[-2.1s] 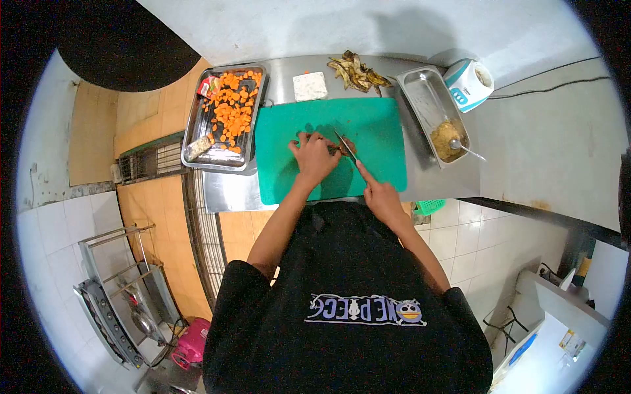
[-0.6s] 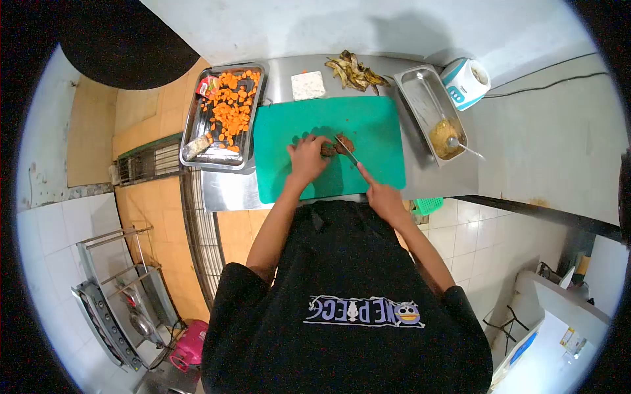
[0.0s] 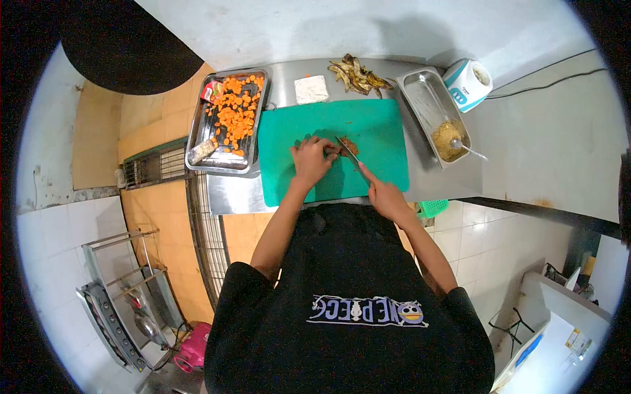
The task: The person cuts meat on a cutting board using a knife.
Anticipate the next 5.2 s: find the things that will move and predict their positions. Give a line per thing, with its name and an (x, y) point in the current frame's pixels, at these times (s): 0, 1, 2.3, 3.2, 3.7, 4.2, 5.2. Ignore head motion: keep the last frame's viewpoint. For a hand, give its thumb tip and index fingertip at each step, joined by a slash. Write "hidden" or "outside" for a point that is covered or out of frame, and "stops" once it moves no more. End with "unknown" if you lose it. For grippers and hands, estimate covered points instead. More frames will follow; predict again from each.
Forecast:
kitchen knife: (356, 161) (355, 159) (346, 152) (344, 147) stops
right hand: (369, 188)/(362, 162) (368, 190)/(361, 162) (357, 180)/(349, 154) (354, 174)/(347, 147) stops

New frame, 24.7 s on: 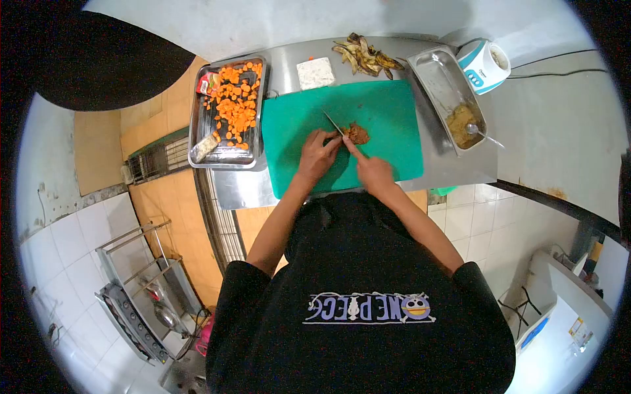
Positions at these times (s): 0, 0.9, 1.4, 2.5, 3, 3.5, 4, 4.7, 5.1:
kitchen knife: (344, 137) (346, 138) (356, 144) (363, 140) (357, 147) (350, 139) (355, 146) (345, 131) (353, 144)
right hand: (359, 161)/(347, 136) (360, 169)/(349, 139) (363, 153)/(353, 125) (370, 156)/(367, 131) (370, 175)/(363, 146) (368, 167)/(355, 142) (367, 169)/(359, 144) (357, 152)/(346, 128) (367, 168)/(359, 144)

